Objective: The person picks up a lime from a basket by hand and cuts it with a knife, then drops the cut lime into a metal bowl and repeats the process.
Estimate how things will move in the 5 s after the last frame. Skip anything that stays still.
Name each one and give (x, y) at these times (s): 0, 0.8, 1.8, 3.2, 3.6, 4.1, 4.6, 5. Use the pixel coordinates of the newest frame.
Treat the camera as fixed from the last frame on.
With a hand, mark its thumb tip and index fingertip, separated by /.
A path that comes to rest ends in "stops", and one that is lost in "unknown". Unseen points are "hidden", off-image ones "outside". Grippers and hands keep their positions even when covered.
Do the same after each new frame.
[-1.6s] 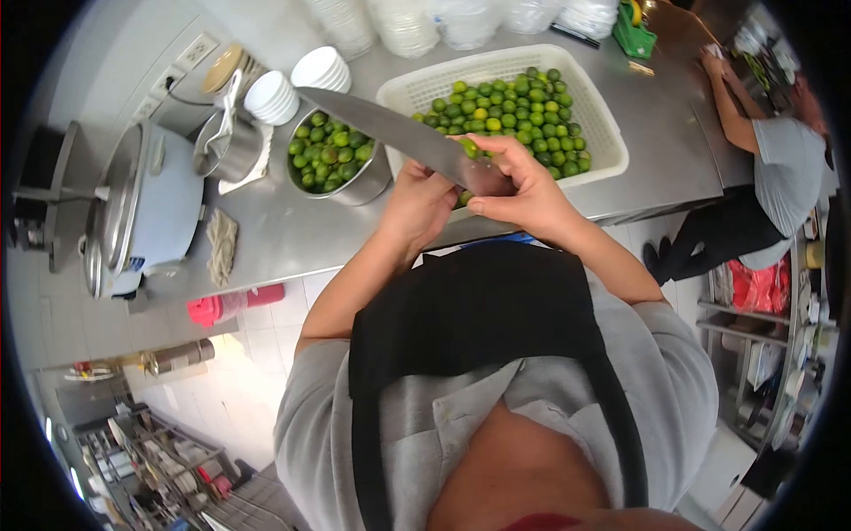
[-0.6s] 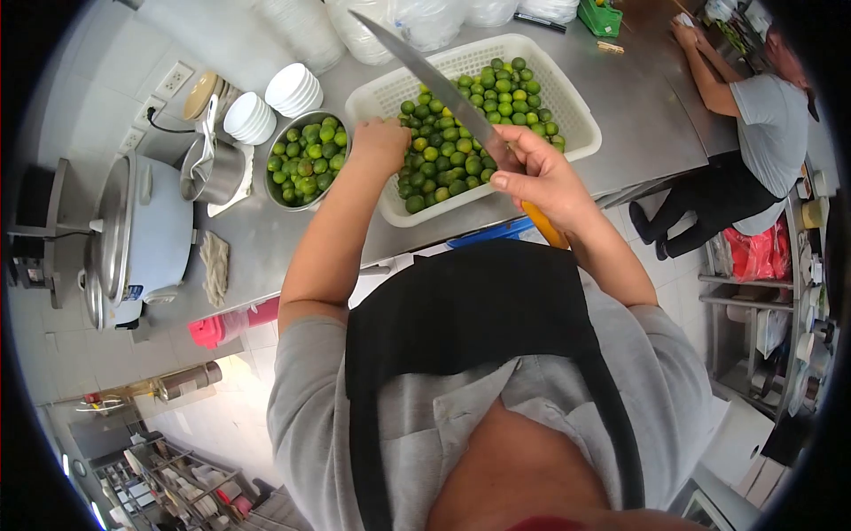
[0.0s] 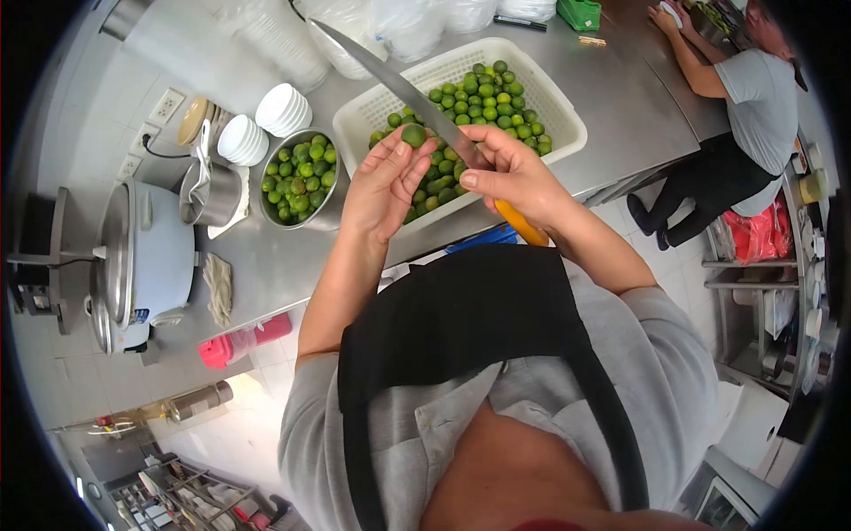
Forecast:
large knife with orange handle: (443, 126) (430, 131) (391, 179) (505, 108) (472, 129) (446, 132) (417, 160) (394, 180)
small green lime: (415, 135) (408, 153) (412, 162) hidden hidden hidden hidden hidden
left hand: (401, 142)/(412, 129) (396, 158)/(406, 135) (402, 174)/(399, 150) (280, 166)/(277, 156) (406, 156)/(412, 141) (416, 162)/(422, 139) (406, 169)/(410, 146) (424, 179)/(418, 156)
right hand: (464, 177)/(452, 137) (453, 185)/(448, 129) (431, 221)/(418, 152) (518, 158)/(512, 118) (498, 182)/(485, 138) (467, 177)/(455, 137) (451, 205)/(443, 149) (434, 225)/(428, 161)

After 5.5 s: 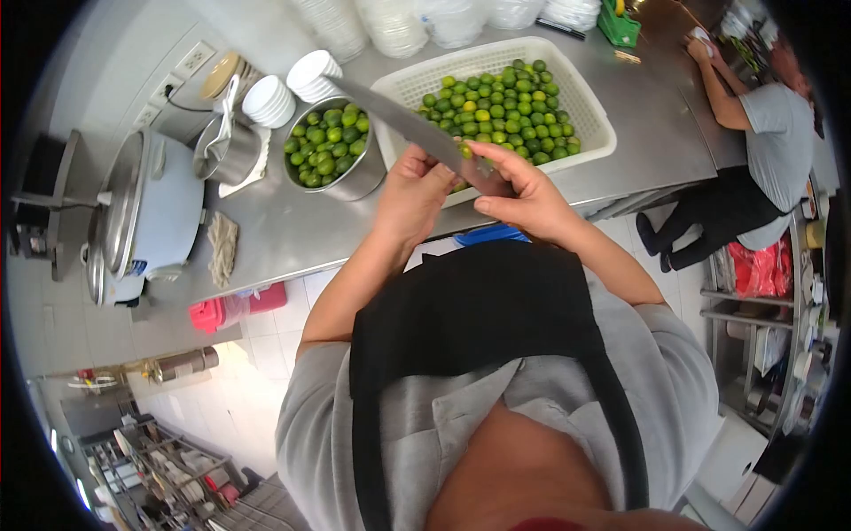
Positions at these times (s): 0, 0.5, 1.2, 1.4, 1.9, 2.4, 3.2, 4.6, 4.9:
large knife with orange handle: (441, 147) (527, 103) (533, 125) (528, 123) (516, 103) (443, 140) (441, 145) (466, 94) (488, 102)
small green lime: (464, 151) (323, 149) hidden hidden hidden hidden hidden hidden hidden
yellow-green lime: hidden hidden (484, 129) (475, 128) (471, 119) (473, 131) (461, 137) hidden hidden
small green lime: hidden hidden hidden hidden hidden hidden hidden (385, 128) (444, 130)
left hand: (453, 159)/(455, 140) (334, 149)/(321, 136) (484, 144)/(490, 127) (478, 142)/(483, 130) (462, 126)/(470, 112) (473, 141)/(474, 119) (461, 150)/(463, 127) (372, 121)/(380, 106) (431, 131)/(448, 107)
right hand: (479, 207)/(469, 149) (536, 160)/(534, 105) (547, 180)/(539, 145) (545, 178)/(535, 142) (531, 156)/(520, 124) (473, 189)/(477, 119) (475, 197)/(467, 129) (489, 151)/(480, 116) (505, 160)/(497, 117)

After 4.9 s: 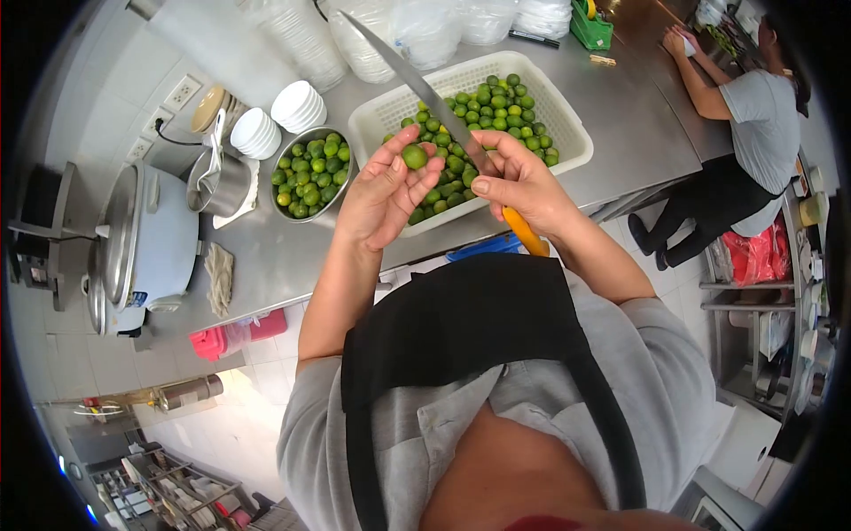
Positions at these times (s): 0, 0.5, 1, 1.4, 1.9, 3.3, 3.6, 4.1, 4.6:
large knife with orange handle: (455, 126) (431, 143) (396, 170) (398, 168) (388, 175) (468, 95) (409, 142) (407, 142) (400, 157)
small green lime: (415, 157) (422, 157) (429, 158) (436, 161) hidden hidden hidden hidden hidden
small green lime: hidden hidden hidden hidden hidden (451, 117) (441, 130) (442, 140) hidden
left hand: (401, 160)/(418, 134) (423, 162)/(425, 138) (420, 168)/(412, 149) (426, 179)/(421, 155) (357, 171)/(346, 154) (443, 122)/(452, 105) (433, 141)/(433, 122) (433, 156)/(433, 134) (379, 147)/(372, 129)
right hand: (475, 181)/(466, 139) (464, 197)/(461, 134) (439, 218)/(431, 147) (443, 214)/(432, 157) (436, 222)/(421, 164) (496, 149)/(488, 103) (448, 187)/(443, 119) (454, 191)/(441, 130) (447, 213)/(432, 149)

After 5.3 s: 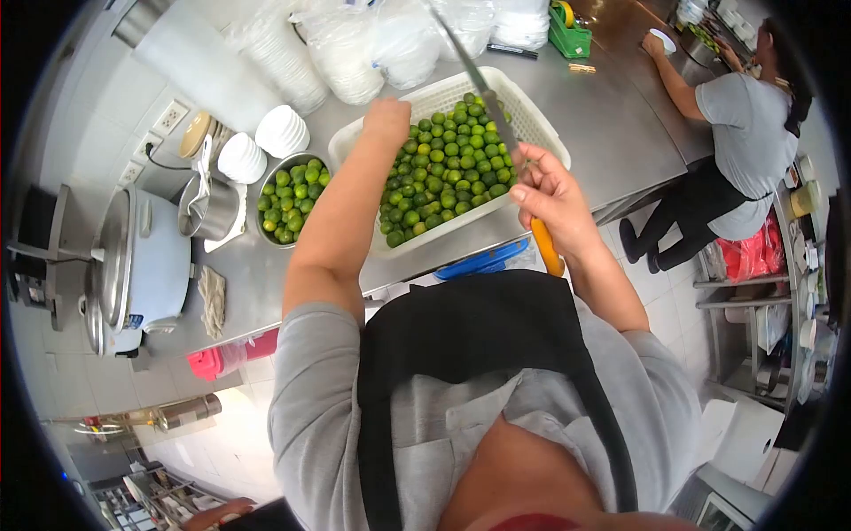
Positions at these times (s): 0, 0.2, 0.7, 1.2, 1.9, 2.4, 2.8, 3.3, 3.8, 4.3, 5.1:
large knife with orange handle: (499, 119) (508, 141) (459, 142) (409, 152) (373, 196) (380, 197) (444, 156) (508, 133) (519, 130) (393, 185) (376, 205)
small green lime: hidden hidden (418, 161) (391, 178) (399, 186) (405, 198) hidden hidden hidden hidden hidden
small green lime: hidden hidden hidden hidden hidden hidden hidden hidden (469, 116) (424, 176) (405, 208)
left hand: (398, 123)/(403, 115) (394, 132)/(401, 125) (414, 169)/(414, 136) (382, 188)/(388, 163) (392, 199)/(388, 178) (392, 211)/(394, 189) (303, 154)/(293, 151) (438, 126)/(441, 117) (465, 116)/(470, 105) (415, 190)/(414, 163) (392, 220)/(393, 195)
right hand: (513, 190)/(512, 149) (522, 204)/(522, 161) (483, 205)/(478, 158) (440, 207)/(430, 154) (417, 242)/(401, 174) (431, 250)/(408, 184) (466, 223)/(464, 155) (518, 192)/(517, 150) (526, 195)/(526, 150) (427, 234)/(427, 167) (421, 259)/(402, 202)

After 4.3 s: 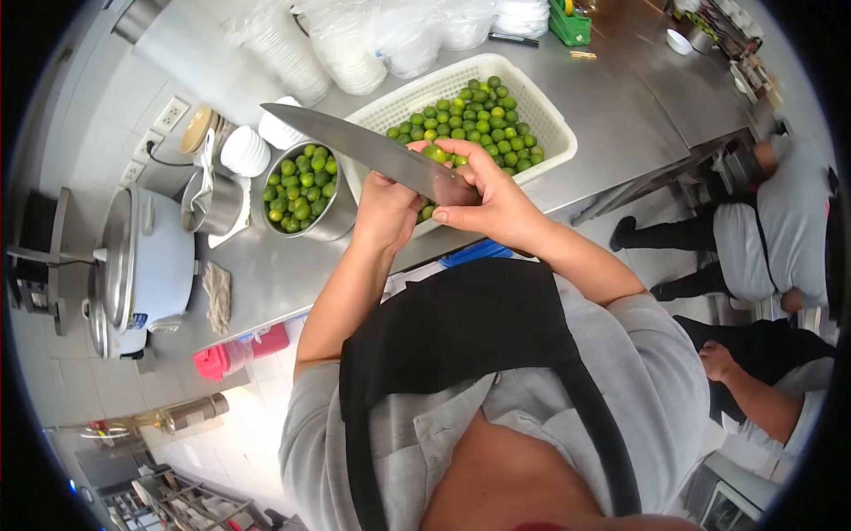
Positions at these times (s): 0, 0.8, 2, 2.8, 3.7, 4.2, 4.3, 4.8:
large knife with orange handle: (404, 165) (388, 185) (505, 127) (403, 196) (396, 189) (395, 176) (394, 183) (420, 147)
small green lime: (435, 155) (417, 187) hidden hidden hidden hidden hidden hidden
small green lime: hidden hidden (447, 147) (428, 172) (427, 172) (426, 176) (423, 179) hidden
left hand: (427, 169)/(424, 144) (404, 200)/(404, 175) (440, 152)/(448, 134) (412, 177)/(423, 157) (422, 183)/(420, 164) (414, 190)/(416, 170) (412, 191)/(414, 172) (310, 169)/(297, 157)
right hand: (440, 213)/(438, 146) (434, 238)/(414, 182) (518, 181)/(509, 141) (451, 236)/(441, 163) (435, 229)/(428, 162) (446, 230)/(425, 169) (442, 234)/(426, 178) (457, 216)/(445, 152)

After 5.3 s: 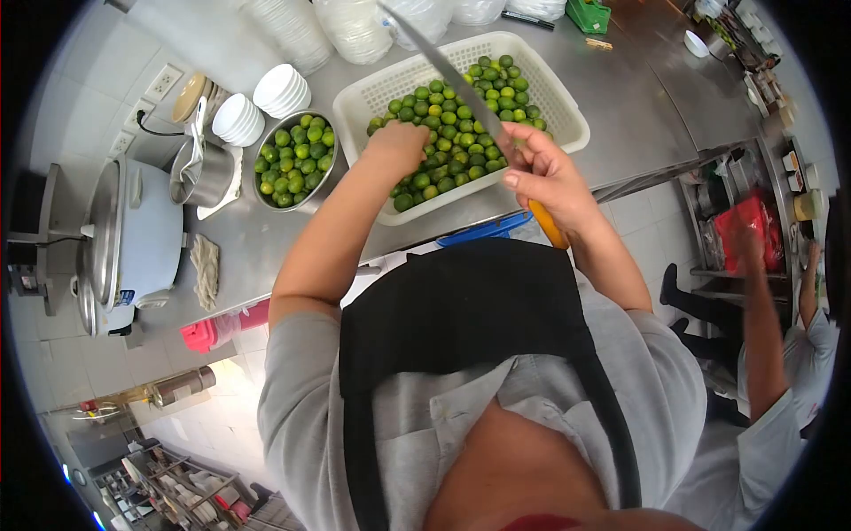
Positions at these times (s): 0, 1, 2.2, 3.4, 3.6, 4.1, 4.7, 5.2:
large knife with orange handle: (484, 114) (392, 167) (376, 166) (486, 121) (486, 114) (450, 100) (399, 154) (397, 150)
small green lime: hidden (426, 139) (410, 165) hidden hidden hidden hidden hidden
small green lime: hidden hidden hidden hidden (422, 127) (416, 132) (431, 144) (435, 150)
left hand: (421, 150)/(422, 137) (400, 146)/(415, 126) (402, 179)/(399, 157) (381, 159)/(391, 144) (424, 141)/(426, 118) (401, 135)/(414, 114) (427, 153)/(427, 131) (426, 166)/(422, 145)
right hand: (507, 174)/(500, 127) (440, 209)/(436, 130) (435, 212)/(410, 151) (505, 177)/(501, 131) (503, 174)/(495, 127) (473, 162)/(463, 117) (439, 209)/(435, 139) (445, 213)/(429, 145)

